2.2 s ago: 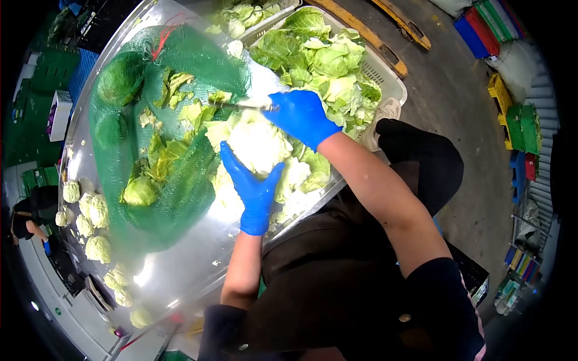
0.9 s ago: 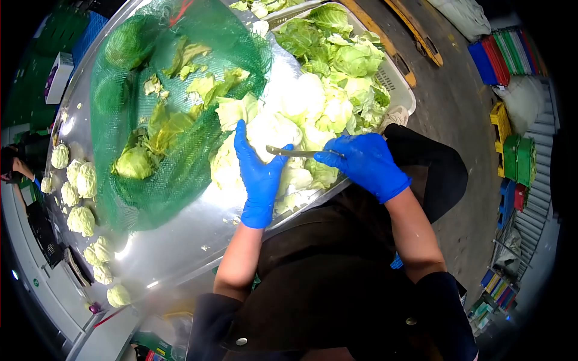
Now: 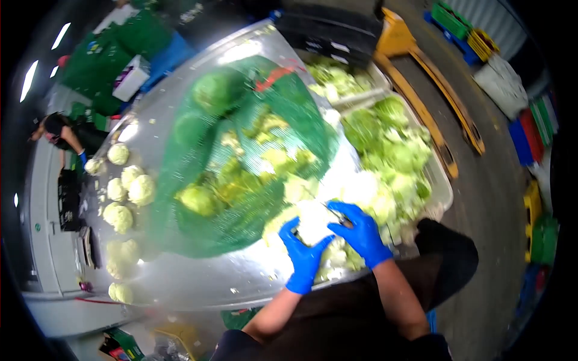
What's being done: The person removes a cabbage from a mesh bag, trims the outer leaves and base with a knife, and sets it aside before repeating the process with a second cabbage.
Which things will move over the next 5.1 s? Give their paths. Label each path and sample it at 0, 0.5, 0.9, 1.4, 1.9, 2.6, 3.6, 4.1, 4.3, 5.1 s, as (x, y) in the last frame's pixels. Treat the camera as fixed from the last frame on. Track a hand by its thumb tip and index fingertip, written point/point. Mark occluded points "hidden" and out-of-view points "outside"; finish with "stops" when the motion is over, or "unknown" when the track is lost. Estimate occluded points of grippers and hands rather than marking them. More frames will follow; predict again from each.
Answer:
pale green cabbage: (315, 223) (321, 220) (328, 222) (329, 225) (331, 223) (327, 226) (322, 230) (301, 225) (299, 227) (296, 248)
curved knife: (341, 217) (341, 202) (352, 214) (313, 207) (353, 183) (355, 197) (352, 178) (339, 205) (340, 217) (348, 217)
left hand: (329, 237)/(296, 220) (334, 230)/(304, 209) (339, 233)/(314, 207) (344, 232)/(326, 207) (340, 236)/(322, 208) (337, 238)/(311, 208) (334, 244)/(300, 212) (319, 234)/(285, 210) (309, 238)/(284, 211) (303, 266)/(283, 223)
right hand: (330, 225)/(335, 206) (333, 223)/(342, 210) (333, 224)/(346, 202) (331, 219)/(336, 216) (345, 193)/(355, 187) (344, 211)/(344, 188) (347, 199)/(350, 198) (332, 222)/(337, 212) (331, 225)/(337, 212) (335, 229)/(343, 218)

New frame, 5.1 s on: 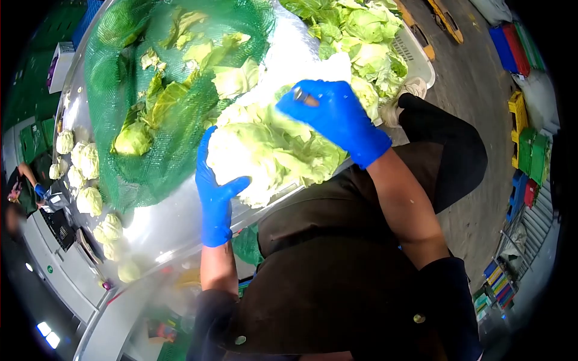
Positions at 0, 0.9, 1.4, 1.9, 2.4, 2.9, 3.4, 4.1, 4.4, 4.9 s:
pale green cabbage: (238, 155) (224, 139) (247, 150) (265, 164) (264, 171) (268, 164) (274, 160) (209, 141) (209, 140) (179, 174)
curved knife: (299, 96) (275, 79) (271, 72) (271, 96) (272, 90) (303, 67) (300, 60) (270, 113) (303, 99) (385, 24)
pile of cabbage leaves: (307, 140) (307, 140) (307, 140) (307, 140) (307, 140) (307, 140) (307, 140) (307, 140) (337, 72) (363, 39)
left hand: (253, 178)/(215, 128) (206, 141)/(205, 116) (232, 171)/(207, 104) (270, 207)/(231, 106) (262, 212)/(236, 112) (273, 203)/(244, 110) (281, 195)/(253, 110) (226, 148)/(185, 134) (240, 148)/(186, 134) (198, 176)/(168, 160)
right hand: (283, 115)/(293, 98) (274, 111)/(274, 104) (277, 108)/(272, 100) (284, 151)/(277, 129) (285, 141)/(292, 133) (299, 103)/(302, 80) (297, 117)/(298, 101) (279, 131)/(278, 133) (297, 110)/(294, 105) (371, 36)/(369, 40)

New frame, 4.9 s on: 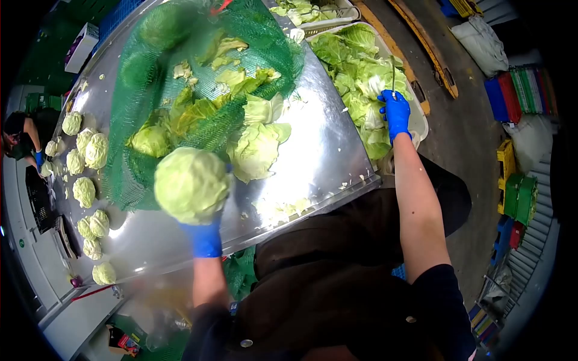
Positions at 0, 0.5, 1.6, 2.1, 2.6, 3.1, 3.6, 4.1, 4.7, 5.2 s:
pale green cabbage: (191, 185) (102, 229) (92, 180) stops
green cabbage: (150, 140) (150, 140) (150, 140) (149, 148) (163, 130) (210, 109) (217, 108) (184, 104) (259, 154) (283, 149)
curved knife: (393, 81) (318, 90) (316, 115) (312, 112) (309, 117) (309, 117) (277, 172) (343, 145) (366, 93) (365, 97)
pile of cabbage leaves: (372, 93) (377, 87) (377, 87) (377, 87) (377, 87) (377, 87) (377, 87) (377, 87) (387, 89) (377, 89)
large loose cabbage leaf: (257, 150) (257, 150) (257, 150) (257, 150) (257, 150) (257, 150) (259, 164) (327, 114) hidden hidden
left hand: (214, 189)/(188, 168) (99, 243)/(96, 223) (159, 172)/(159, 171) (130, 161)/(125, 156) (146, 141)/(134, 135) (193, 111)/(184, 84) (226, 131)/(202, 76) (160, 112)/(166, 99) (239, 154)/(238, 134) (294, 163)/(256, 124)
right hand: (380, 92)/(377, 94) (315, 107)/(312, 107) (307, 131)/(303, 132) (305, 132)/(303, 132) (304, 134)/(302, 135) (304, 133)/(304, 138) (282, 179)/(286, 171) (337, 146)/(336, 155) (362, 103)/(358, 108) (392, 114)/(388, 115)

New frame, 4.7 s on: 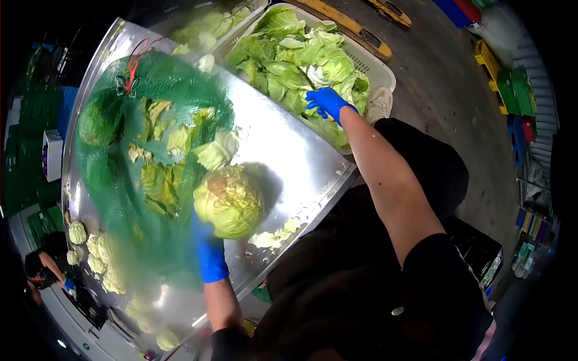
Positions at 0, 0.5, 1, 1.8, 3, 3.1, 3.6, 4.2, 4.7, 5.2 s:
green cabbage: (229, 201) (245, 191) (243, 193) (255, 183) (264, 179) (261, 188) (251, 188) (255, 183) (256, 182) (255, 178)
curved knife: (307, 81) (305, 89) (303, 98) (286, 177) (305, 167) (310, 137) (268, 175) (248, 129) (256, 146) (287, 135)
pile of cabbage leaves: (325, 65) (308, 73) stops
left hand: (207, 219)/(201, 195) (256, 204)/(208, 184) (259, 218)/(210, 196) (275, 203)/(224, 175) (273, 192)/(216, 172) (267, 202)/(214, 183) (251, 203)/(203, 183) (275, 203)/(220, 179) (264, 211)/(214, 174) (271, 196)/(214, 169)
right hand: (307, 94)/(307, 100) (348, 82)/(345, 85) (303, 112)/(304, 105) (292, 189)/(297, 180) (303, 169)/(297, 141) (304, 149)/(304, 128) (260, 192)/(258, 161) (251, 144)/(256, 127) (262, 181)/(260, 153) (283, 141)/(291, 109)

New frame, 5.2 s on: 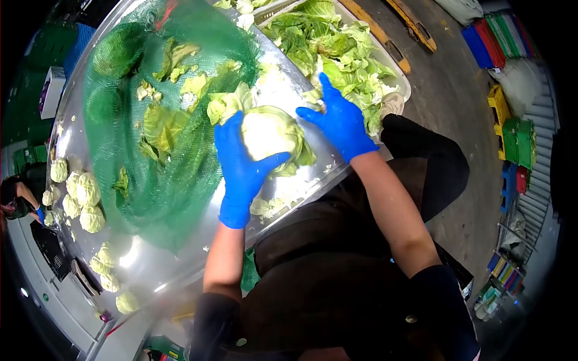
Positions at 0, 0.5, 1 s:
green cabbage: (268, 137) (269, 132) (269, 159)
curved knife: (312, 102) (273, 119) (328, 81)
left hand: (283, 155)/(233, 114) (290, 149)/(238, 110) (280, 188)/(242, 133)
right hand: (308, 106)/(322, 80) (292, 127)/(291, 97) (313, 93)/(322, 74)

